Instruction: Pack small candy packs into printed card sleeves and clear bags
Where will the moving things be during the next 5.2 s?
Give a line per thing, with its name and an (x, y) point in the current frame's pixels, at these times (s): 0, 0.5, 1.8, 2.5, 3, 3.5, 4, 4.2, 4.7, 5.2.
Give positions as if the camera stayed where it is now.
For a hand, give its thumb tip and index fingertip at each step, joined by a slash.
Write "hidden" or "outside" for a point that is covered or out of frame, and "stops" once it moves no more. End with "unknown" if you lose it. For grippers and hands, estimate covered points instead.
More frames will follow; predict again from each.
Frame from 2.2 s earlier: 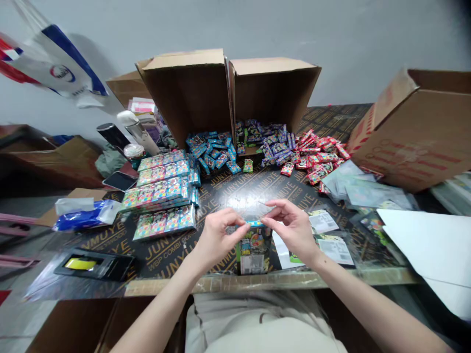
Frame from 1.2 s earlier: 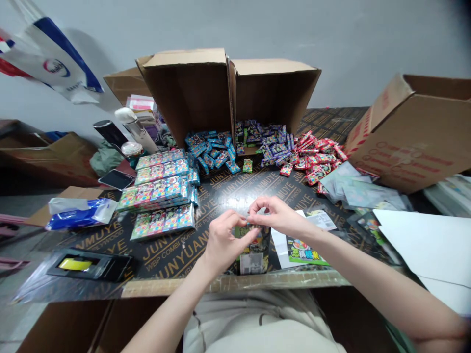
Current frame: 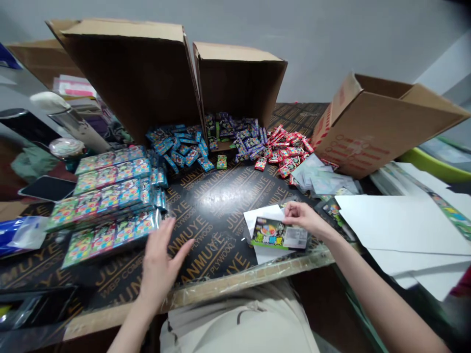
black and green printed card in clear bag: (279, 234) (211, 256) (216, 258) (215, 233) (212, 253) (213, 256) (214, 252) (201, 247) (182, 242) (164, 245)
blue candy pack: hidden hidden hidden hidden hidden hidden hidden (201, 162) (196, 161) (166, 201)
left hand: (189, 241)/(175, 219) (211, 230)/(235, 221) (212, 236)/(207, 256) (214, 229)/(215, 217) (211, 229)/(215, 224) (212, 229)/(218, 230) (212, 235)/(215, 240) (182, 230)/(182, 232) (155, 262)/(146, 261) (182, 214)/(192, 213)
right hand: (281, 221)/(287, 218) (229, 236)/(242, 213) (226, 222)/(224, 216) (238, 207)/(227, 203) (236, 217)/(231, 211) (231, 225)/(229, 226) (243, 233)/(238, 209) (227, 252)/(222, 228) (200, 179)/(206, 161) (203, 201)/(195, 209)

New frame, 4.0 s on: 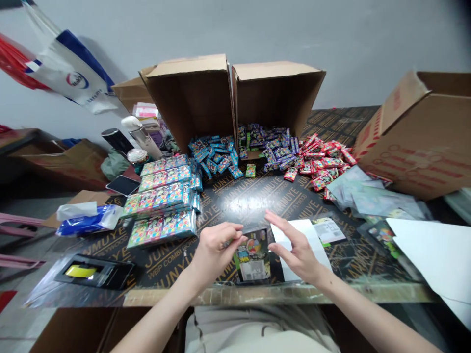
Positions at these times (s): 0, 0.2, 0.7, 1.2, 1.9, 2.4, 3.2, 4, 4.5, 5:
black and green printed card in clear bag: (252, 256) (236, 249) (216, 241) (206, 241) (206, 241) (224, 239) (229, 234) (232, 233) (224, 241) (227, 240)
blue candy pack: hidden (236, 170) (231, 168) (210, 203) (243, 224) (258, 214) (266, 223) hidden hidden hidden
purple candy pack: hidden hidden hidden hidden hidden hidden hidden hidden (240, 204) (260, 226)
left hand: (244, 239)/(246, 245) (218, 230)/(217, 232) (192, 254)/(185, 252) (217, 215)/(224, 215) (245, 227)/(244, 228) (234, 258)/(235, 218) (235, 253)/(232, 211) (238, 251)/(241, 213) (242, 211)/(245, 208) (247, 244)/(243, 220)
right hand: (274, 243)/(269, 218) (255, 259)/(251, 235) (231, 184)/(238, 168) (235, 206)/(227, 213) (252, 247)/(244, 210) (261, 232)/(258, 205) (275, 247)/(259, 215) (269, 177)/(268, 164) (244, 222)/(242, 210) (262, 242)/(253, 212)

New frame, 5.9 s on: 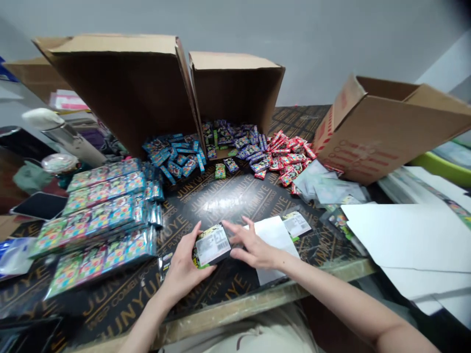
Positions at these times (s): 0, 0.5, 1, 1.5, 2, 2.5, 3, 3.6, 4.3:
black and green printed card in clear bag: (199, 250) (199, 259) (178, 278) (191, 260) (191, 257) (193, 266) (180, 278) (197, 274) (225, 274)
red candy pack: (286, 179) (267, 182) (215, 257) (230, 240) hidden hidden hidden hidden hidden
green candy pack: (220, 171) (220, 171) (220, 171) (220, 171) (220, 171) (217, 182) (225, 246) (236, 259) hidden
left hand: (208, 260)/(199, 223) (215, 270)/(211, 237) (222, 242)/(224, 243) (206, 274)/(200, 232) (204, 271)/(196, 229) (209, 290)/(208, 245) (225, 247)/(216, 247) (207, 292)/(204, 243) (210, 243)/(219, 247)
right hand: (230, 252)/(224, 223) (263, 191)/(269, 166) (230, 272)/(220, 225) (236, 256)/(230, 221) (225, 231)/(221, 206) (216, 190)/(207, 170) (233, 269)/(225, 224) (245, 280)/(235, 239) (228, 220)/(235, 205)

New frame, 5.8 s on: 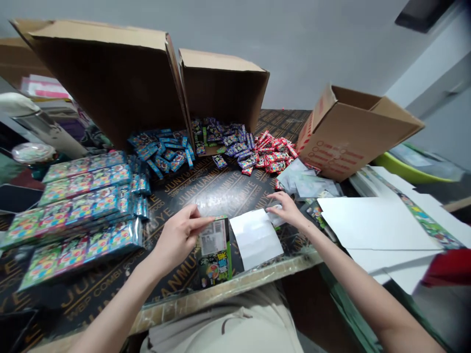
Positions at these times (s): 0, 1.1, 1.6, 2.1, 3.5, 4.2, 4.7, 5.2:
black and green printed card in clear bag: (215, 252) (207, 247) (207, 247) (207, 247) (207, 247) (207, 247) (206, 247) (206, 251)
white paper sheet: (256, 238) (241, 228) (243, 246) (262, 254) (246, 244) stops
left hand: (205, 223)/(217, 220) (238, 227)/(228, 207) (236, 227)/(220, 194) (248, 242)/(243, 231) (235, 228)/(229, 228) (232, 219)/(230, 209) (194, 214)/(197, 213) (200, 225)/(204, 219)
right hand: (266, 209)/(265, 197) (272, 210)/(272, 192) (246, 226)/(239, 217) (253, 239)/(242, 225) (256, 213)/(251, 200) (255, 207)/(260, 186) (229, 204)/(232, 181) (208, 200)/(213, 174)

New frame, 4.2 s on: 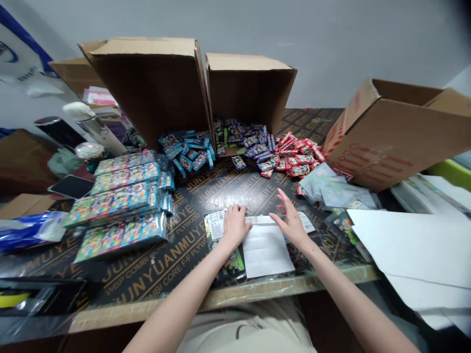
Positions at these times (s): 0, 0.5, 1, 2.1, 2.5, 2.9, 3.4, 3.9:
black and green printed card in clear bag: (224, 248) (224, 248) (223, 254) (192, 226) (213, 230) (193, 265) (187, 272) (188, 273)
left hand: (251, 222)/(249, 211) (215, 214)/(217, 213) (220, 225)/(224, 220) (170, 206)/(172, 208) (193, 241)/(185, 225) (201, 231)/(203, 226) (190, 244)/(195, 242) (189, 246)/(199, 243)
right hand: (276, 213)/(283, 190) (249, 207)/(253, 184) (229, 203)/(235, 176) (240, 207)/(248, 189) (235, 215)/(240, 187) (212, 226)/(215, 210) (214, 234)/(209, 217) (213, 216)/(213, 213)

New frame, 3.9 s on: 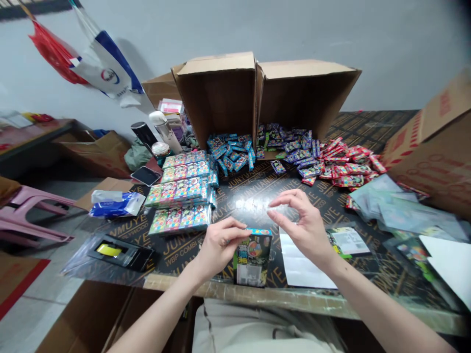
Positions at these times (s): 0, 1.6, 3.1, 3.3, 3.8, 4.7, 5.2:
black and green printed card in clear bag: (253, 258) (181, 217) stops
black and green printed card in clear bag: hidden hidden (316, 169) (282, 250) (267, 265) (260, 277) (268, 277)
stack of clear bags with cards: (380, 196) (386, 194) (292, 192) stops
left hand: (243, 236)/(253, 236) (203, 231)/(201, 216) (226, 225)/(222, 211) (230, 213)/(237, 206) (265, 250)/(284, 247) (265, 252)/(270, 243) (257, 248)/(262, 242)
right hand: (272, 212)/(271, 209) (360, 213)/(374, 193) (327, 179)/(324, 175) (304, 210)/(302, 208) (292, 218)/(290, 211) (277, 253)/(269, 213) (270, 226)/(263, 222)

